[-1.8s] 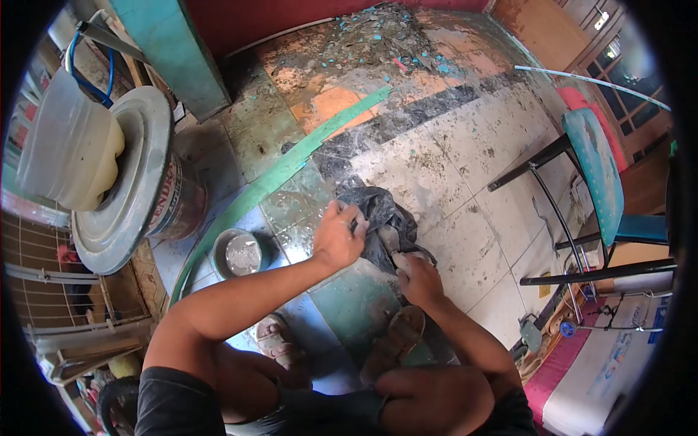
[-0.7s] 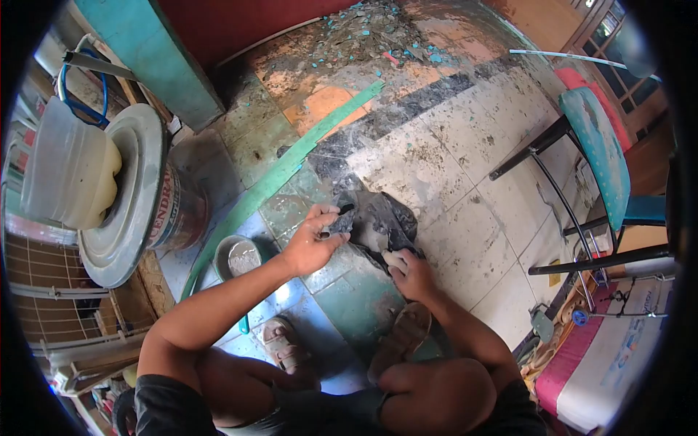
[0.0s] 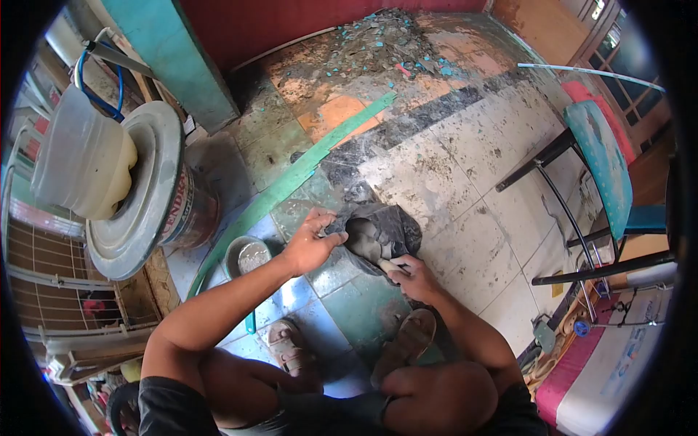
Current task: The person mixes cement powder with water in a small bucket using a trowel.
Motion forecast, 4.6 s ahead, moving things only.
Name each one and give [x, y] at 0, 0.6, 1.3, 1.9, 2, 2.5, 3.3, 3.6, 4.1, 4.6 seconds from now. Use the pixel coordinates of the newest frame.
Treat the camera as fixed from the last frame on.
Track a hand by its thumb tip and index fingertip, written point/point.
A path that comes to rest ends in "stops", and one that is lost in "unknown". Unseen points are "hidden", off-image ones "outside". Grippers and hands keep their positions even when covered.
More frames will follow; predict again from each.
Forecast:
metal trowel with wooden handle: [378, 257] [401, 259] [412, 262] [410, 251] [403, 246] [308, 246] [259, 249] [246, 250] [243, 247] [239, 249]
small teal bucket with handle: [249, 257] [249, 257] [249, 257] [249, 257] [249, 257] [253, 259] [281, 257] [280, 253] stops
black plastic bag of cement: [378, 234] [357, 232] [360, 225] [160, 267] stops
left hand: [343, 237]/[341, 223] [358, 218]/[353, 214] [351, 218]/[354, 213] [287, 254]/[269, 222] [264, 268]/[236, 238] [257, 293]/[264, 300] [278, 292]/[283, 301] [279, 289]/[284, 298] stops
right hand: [390, 274]/[391, 265] [420, 276]/[420, 266] [446, 286]/[444, 272] [469, 283]/[466, 266] [467, 280]/[464, 263] [367, 266]/[365, 248] [279, 252]/[285, 237] [271, 259]/[271, 244] [264, 258]/[258, 243] [264, 266]/[251, 252]

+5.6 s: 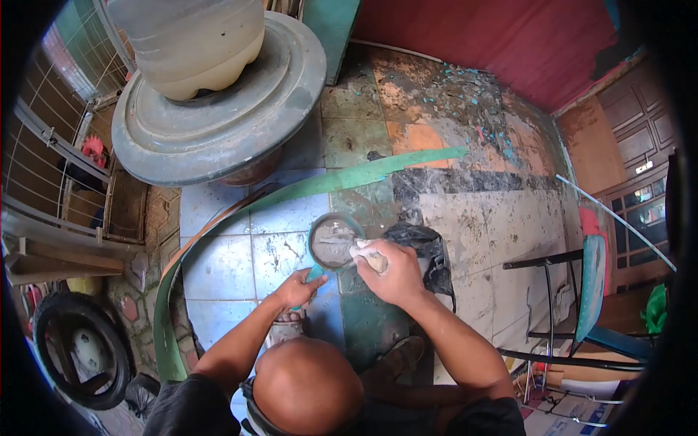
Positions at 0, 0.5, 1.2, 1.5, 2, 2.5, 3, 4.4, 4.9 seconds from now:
metal trowel with wooden handle: [353, 246] [350, 253] [348, 254] [345, 254] [355, 247] [351, 246] [357, 247] [332, 239] [329, 252]
small teal bucket with handle: [335, 241] [338, 241] [335, 240] [335, 240] [337, 242] [351, 247] [359, 246] [319, 233] [319, 241]
left hand: [326, 277]/[318, 287] [327, 278]/[319, 289] [328, 278]/[318, 289] [327, 278]/[319, 289] [328, 279]/[318, 290] [310, 307]/[300, 281] [323, 298]/[305, 288] [294, 259]/[294, 252] [295, 255]/[293, 256]
right hand: [359, 261]/[363, 251] [353, 274]/[355, 263] [352, 277]/[356, 268] [350, 279]/[352, 267] [376, 271]/[373, 261] [371, 260]/[364, 253] [372, 262]/[367, 257] [349, 265]/[352, 262] [348, 274]/[348, 268]

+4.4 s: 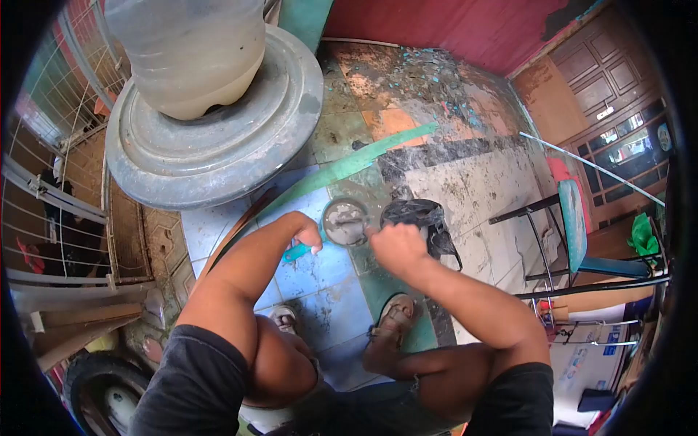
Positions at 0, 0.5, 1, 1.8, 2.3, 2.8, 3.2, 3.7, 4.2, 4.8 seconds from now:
metal trowel with wooden handle: [358, 223] [361, 235] [368, 224] [363, 227] [362, 241] [362, 237] [358, 230] [364, 240] [380, 231] [376, 235]
small teal bucket with handle: [346, 221] [346, 224] [346, 224] [347, 226] [347, 227] [348, 227] [347, 226] [353, 233] [358, 231] [364, 228]
left hand: [315, 253]/[310, 247] [316, 249]/[313, 251] [315, 248]/[311, 249] [315, 252]/[310, 249] [317, 250]/[311, 250] [317, 250]/[313, 249] [318, 253]/[312, 252] [324, 259]/[318, 255] [346, 255]/[332, 261] [361, 255]/[345, 265]
right hand: [378, 242]/[378, 240] [383, 249]/[379, 245] [396, 239]/[394, 236] [387, 240]/[383, 236] [386, 245]/[380, 242] [386, 240]/[380, 235] [379, 247]/[373, 239] [385, 251]/[381, 247] [410, 240]/[403, 236] [400, 256]/[394, 247]

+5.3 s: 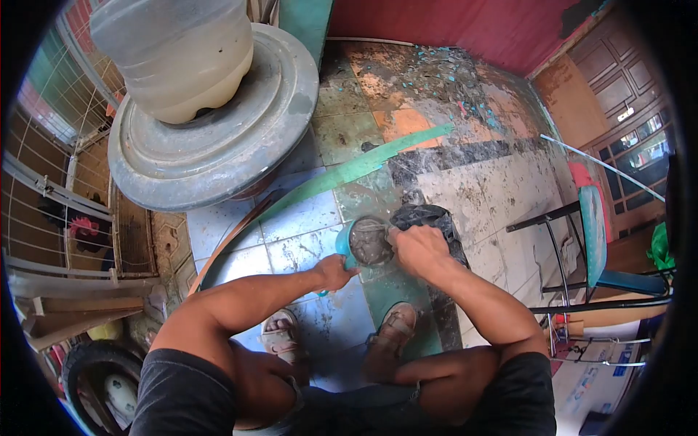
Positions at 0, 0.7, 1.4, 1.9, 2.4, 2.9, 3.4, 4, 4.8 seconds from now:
metal trowel with wooden handle: [381, 230] [381, 244] [368, 237] [370, 234] [369, 232] [374, 235] [378, 230] [376, 233] [370, 240]
small teal bucket with handle: [368, 241] [368, 241] [365, 227] [364, 226] [361, 229] [365, 227] [366, 231] stops
left hand: [362, 270]/[342, 276] [363, 269]/[343, 275] [355, 256]/[337, 264] [354, 258]/[337, 263] [353, 257]/[333, 262] [358, 255]/[337, 262] [358, 258]/[339, 268] stops
right hand: [405, 244]/[401, 239] [408, 260]/[404, 253] [384, 258]/[384, 253] [385, 248]/[384, 249] [387, 249]/[384, 246] [393, 251]/[392, 248] [404, 242]/[399, 239] [401, 251]/[397, 246] [392, 253]/[388, 245]

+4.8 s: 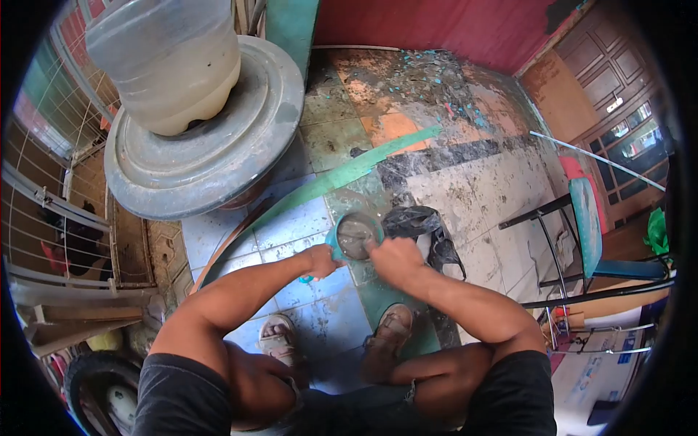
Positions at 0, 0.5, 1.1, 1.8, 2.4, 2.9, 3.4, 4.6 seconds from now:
metal trowel with wooden handle: [360, 242] [366, 237] [368, 236] [368, 246] [376, 237] [365, 225] [372, 231] [368, 265]
left hand: [347, 263]/[328, 272] [346, 263]/[325, 272] [348, 263]/[327, 274] [348, 265]/[326, 275] [350, 266]/[328, 274] [353, 268]/[339, 274] [353, 272]/[341, 272] [340, 283]/[331, 281]
right hand: [382, 254]/[379, 247] [387, 251]/[382, 242] [395, 248]/[392, 238] [393, 261]/[388, 250] [398, 255]/[393, 244] [391, 242]/[380, 233] [394, 247]/[386, 234] [389, 269]/[396, 268]

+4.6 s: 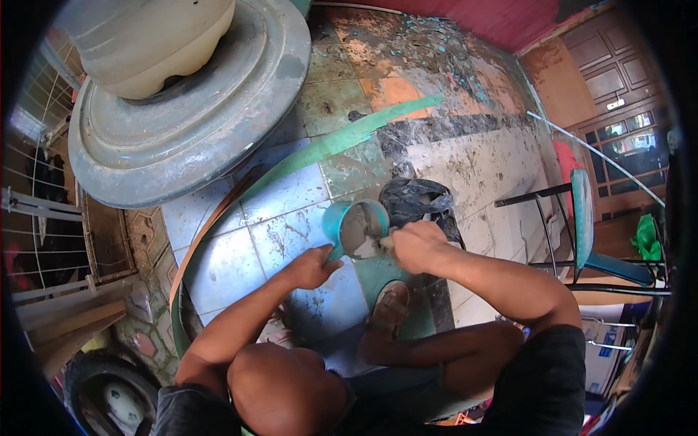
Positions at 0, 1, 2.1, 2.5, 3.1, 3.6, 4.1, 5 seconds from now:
metal trowel with wooden handle: [374, 246] [357, 222] [366, 229] [371, 225] [372, 237] [369, 224] stops
right hand: [398, 252]/[405, 249] [392, 241]/[383, 235] [390, 255]/[390, 241] [397, 253]/[393, 245] [397, 257]/[395, 249] [390, 236]/[392, 232] [383, 241]/[382, 236] [385, 245]/[383, 238]

